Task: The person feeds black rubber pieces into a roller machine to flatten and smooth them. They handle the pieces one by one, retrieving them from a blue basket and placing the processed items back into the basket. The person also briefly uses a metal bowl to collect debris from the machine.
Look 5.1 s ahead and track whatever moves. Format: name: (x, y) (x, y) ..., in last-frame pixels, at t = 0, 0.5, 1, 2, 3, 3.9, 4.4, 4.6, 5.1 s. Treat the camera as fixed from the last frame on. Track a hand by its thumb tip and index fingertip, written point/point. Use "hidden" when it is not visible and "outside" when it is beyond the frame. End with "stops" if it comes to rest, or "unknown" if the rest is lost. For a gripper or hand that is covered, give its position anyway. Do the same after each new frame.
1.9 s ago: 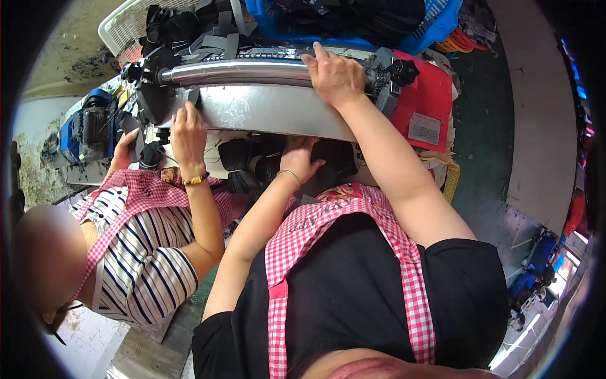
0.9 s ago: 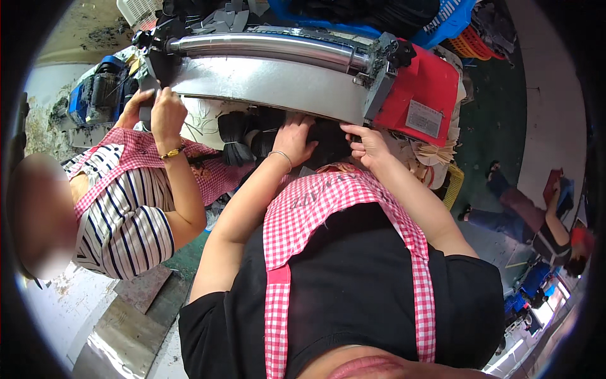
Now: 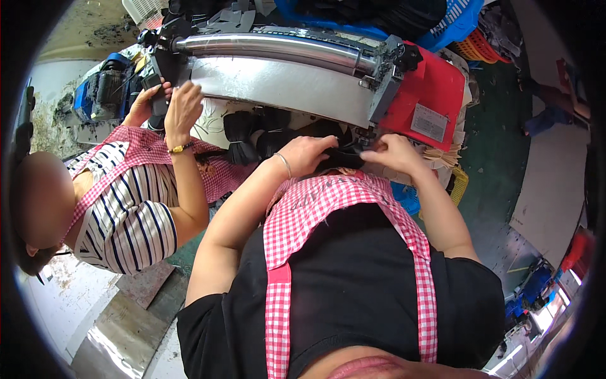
stack of black rubber pieces: (343, 154) (315, 136) (292, 114) (279, 108) (268, 136) hidden hidden hidden hidden
left hand: (324, 157)/(334, 146) (297, 139)/(288, 118) (273, 94)/(264, 94) (270, 94)/(265, 91) (267, 122)/(273, 122) (310, 153)/(304, 127) (311, 151)/(304, 125) (308, 153)/(301, 129) (311, 153)/(317, 137)
right hand: (362, 155)/(371, 144) (336, 132)/(338, 108) (320, 34)/(316, 34) (325, 23)/(321, 18) (320, 27)/(317, 28) outside (460, 25)/(458, 8) (461, 72)/(460, 62) (350, 136)/(351, 137)

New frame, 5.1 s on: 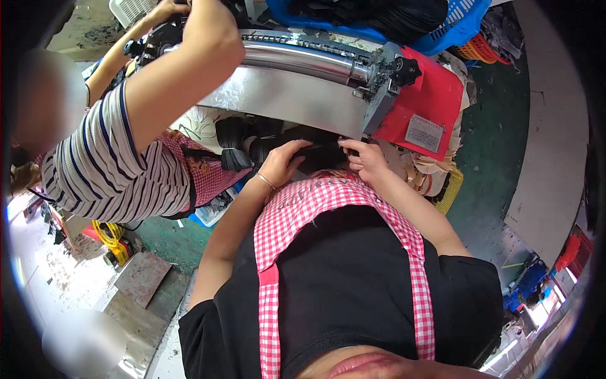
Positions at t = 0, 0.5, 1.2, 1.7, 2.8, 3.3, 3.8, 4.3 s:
stack of black rubber pieces: (320, 154) (286, 151) (299, 155) (285, 125) (277, 119) stops
left hand: (303, 161)/(309, 145) (262, 143)/(259, 134) (276, 149)/(278, 131) (271, 107)/(264, 106) (266, 110)/(253, 102) (267, 111)/(254, 97) (259, 109)/(252, 102) (255, 115)/(256, 106)
right hand: (343, 144)/(344, 144) (345, 147)/(347, 150) (414, 174)/(414, 170) (313, 39)/(310, 38) (312, 31)/(309, 23) (313, 31)/(313, 29) (312, 33)/(313, 30) (320, 33)/(316, 33)

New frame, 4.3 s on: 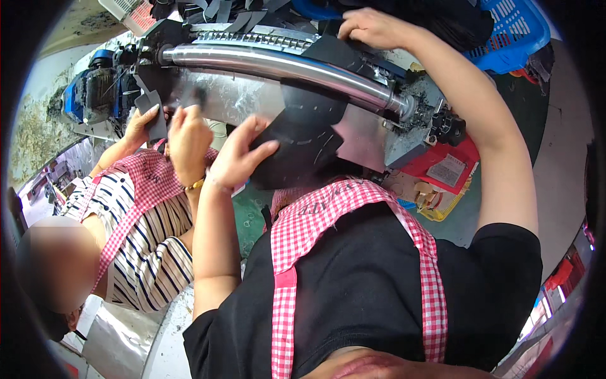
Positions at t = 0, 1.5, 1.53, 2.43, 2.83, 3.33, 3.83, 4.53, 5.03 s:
stack of black rubber pieces: hidden hidden hidden (312, 172) (329, 164) (330, 164) (327, 181) (303, 169) (297, 172)
left hand: (275, 142)/(276, 128) (308, 171)/(303, 138) (308, 170)/(304, 136) (292, 177)/(305, 158) (307, 161)/(318, 145) (309, 163)/(314, 145) (306, 177)/(310, 168) (285, 163)/(288, 149) (290, 140)/(283, 136)
right hand: (348, 38)/(343, 37) outside outside (367, 164)/(365, 161) (362, 163)/(368, 164) (351, 171)/(359, 155) (344, 191)/(342, 177) (370, 126)/(375, 71) (350, 37)/(345, 24)

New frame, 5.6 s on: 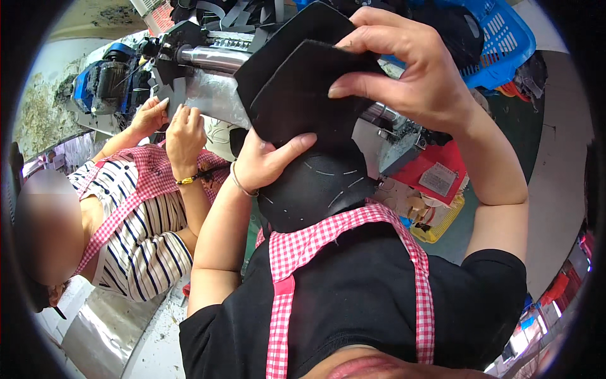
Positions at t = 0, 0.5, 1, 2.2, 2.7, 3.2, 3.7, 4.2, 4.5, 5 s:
stack of black rubber pieces: (312, 185) (296, 180) (295, 173) (300, 150) hidden hidden hidden hidden hidden hidden
pair of black rubber pieces: (305, 81) (343, 23) hidden hidden hidden hidden hidden hidden hidden hidden
black rubber piece: hidden hidden hidden hidden (337, 81) (369, 45) (375, 20) (439, 16) (450, 42) hidden
left hand: (310, 144)/(306, 112) (301, 154)/(302, 159) (288, 149)/(285, 146) (284, 140)/(281, 138) (282, 143)/(282, 142) (307, 113)/(314, 100) (319, 10)/(321, 7) (388, 49)/(402, 41) (349, 153)/(361, 147) (314, 195)/(317, 175)
right hand: (345, 78)/(342, 59) (369, 33)/(363, 29) (380, 1)/outside (373, 21)/(361, 3) (376, 28)/(365, 15) (363, 51)/(359, 46) (402, 30)/(391, 27) (449, 18)/(456, 4) (466, 41)/(471, 29) (396, 210)/(394, 202)

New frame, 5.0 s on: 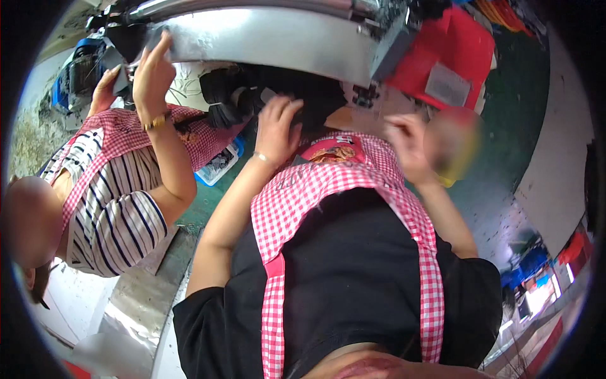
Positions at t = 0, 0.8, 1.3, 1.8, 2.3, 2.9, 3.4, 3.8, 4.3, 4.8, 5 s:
stack of black rubber pieces: (317, 99) (317, 89) (307, 126) (314, 108) (313, 110) (273, 107) (272, 77) (256, 88) (259, 66) (251, 75) (257, 82)
black rubber piece: hidden hidden hidden hidden hidden hidden (279, 40) outside hidden hidden hidden
left hand: (298, 128)/(298, 103) (295, 109)/(303, 75) (281, 135)/(292, 111) (301, 113)/(287, 92) (298, 123)/(290, 104) (254, 121)/(250, 100) (249, 57)/(240, 74) (238, 76)/(238, 73) (235, 67)/(233, 57) (223, 68)/(226, 57) (239, 60)/(246, 55)
right hand: (398, 131)/(395, 122) (310, 121)/(311, 114) (370, 113)/(378, 100) (322, 112)/(326, 97) (333, 120)/(333, 85) (285, 92)/(275, 61) outside outside outside outside outside

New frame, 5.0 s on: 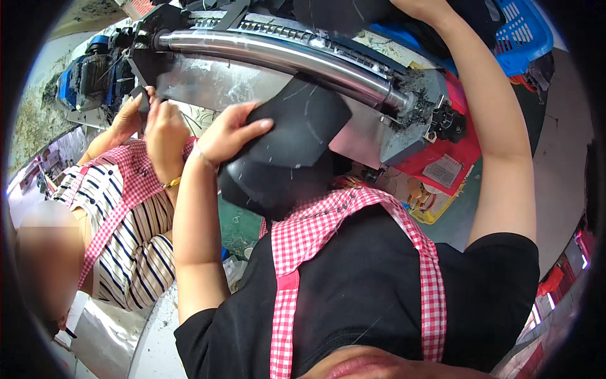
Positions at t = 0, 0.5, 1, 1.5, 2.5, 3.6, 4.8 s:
stack of black rubber pieces: (284, 152) (289, 142) (292, 141) (300, 117) hidden hidden hidden
stack of black rubber pieces: hidden hidden hidden hidden (315, 160) (302, 147) (298, 145)
left hand: (270, 129)/(273, 118) (278, 124)/(275, 117) (280, 122)/(274, 119) (270, 94)/(264, 94) (292, 166)/(287, 153) (279, 164)/(274, 149) (281, 117)/(282, 116)
right hand: outside outside outside outside (486, 23)/(492, 23) (329, 145)/(327, 99) (368, 22)/(363, 15)

